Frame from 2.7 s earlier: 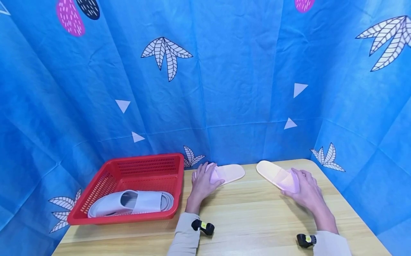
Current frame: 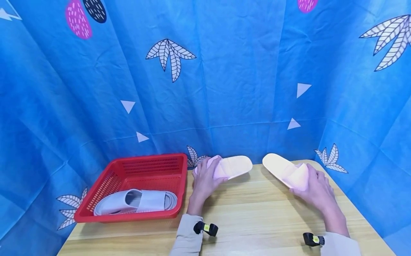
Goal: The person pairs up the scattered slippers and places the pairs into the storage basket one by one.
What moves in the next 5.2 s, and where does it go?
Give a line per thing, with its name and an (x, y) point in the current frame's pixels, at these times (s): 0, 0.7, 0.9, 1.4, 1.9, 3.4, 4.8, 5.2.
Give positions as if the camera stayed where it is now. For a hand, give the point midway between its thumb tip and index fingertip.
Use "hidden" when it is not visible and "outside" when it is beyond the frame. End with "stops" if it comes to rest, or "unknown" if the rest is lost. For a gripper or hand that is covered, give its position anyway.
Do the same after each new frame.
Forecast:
pink slipper: (224, 168) (222, 160) (222, 158) (221, 155) (218, 153) (202, 156) (207, 160) (213, 163)
pink slipper: (289, 174) (293, 160) (294, 158) (295, 154) (295, 152) (294, 151) (279, 162) (275, 165)
left hand: (221, 168) (218, 161) (218, 160) (215, 158) (213, 157) (195, 163) (199, 166) (206, 169)
right hand: (298, 178) (304, 166) (306, 164) (309, 162) (311, 161) (313, 159) (295, 165) (288, 168)

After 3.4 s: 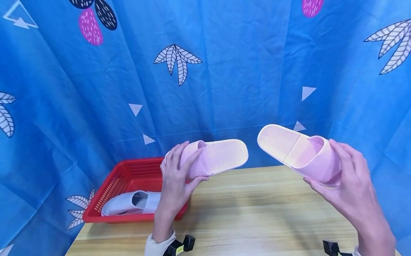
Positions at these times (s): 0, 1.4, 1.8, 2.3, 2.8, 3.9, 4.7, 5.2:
pink slipper: (208, 158) (213, 162) (219, 165) (225, 168) (232, 171) (237, 176) (241, 178) (241, 181)
pink slipper: (300, 154) (285, 164) (281, 167) (275, 170) (270, 173) (260, 178) (256, 180) (254, 183)
left hand: (201, 165) (206, 168) (212, 171) (219, 174) (225, 177) (232, 182) (236, 183) (239, 185)
right hand: (319, 162) (301, 167) (294, 170) (289, 174) (281, 176) (267, 181) (260, 184) (258, 186)

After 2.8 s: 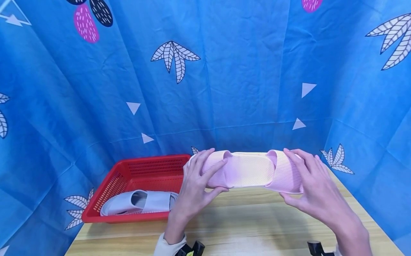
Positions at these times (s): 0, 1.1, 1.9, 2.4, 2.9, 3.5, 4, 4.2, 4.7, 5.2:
pink slipper: (231, 170) (237, 174) (241, 177) (240, 179) (241, 181) (238, 176) (240, 175) stops
pink slipper: (270, 171) (260, 176) (256, 179) (254, 182) (252, 184) (252, 183) stops
left hand: (224, 176) (232, 180) (236, 182) (238, 184) (238, 184) (217, 180) (183, 193) (170, 198) (154, 214) (152, 218)
right hand: (281, 174) (267, 180) (260, 182) (257, 185) (255, 187) (254, 184) (258, 183) stops

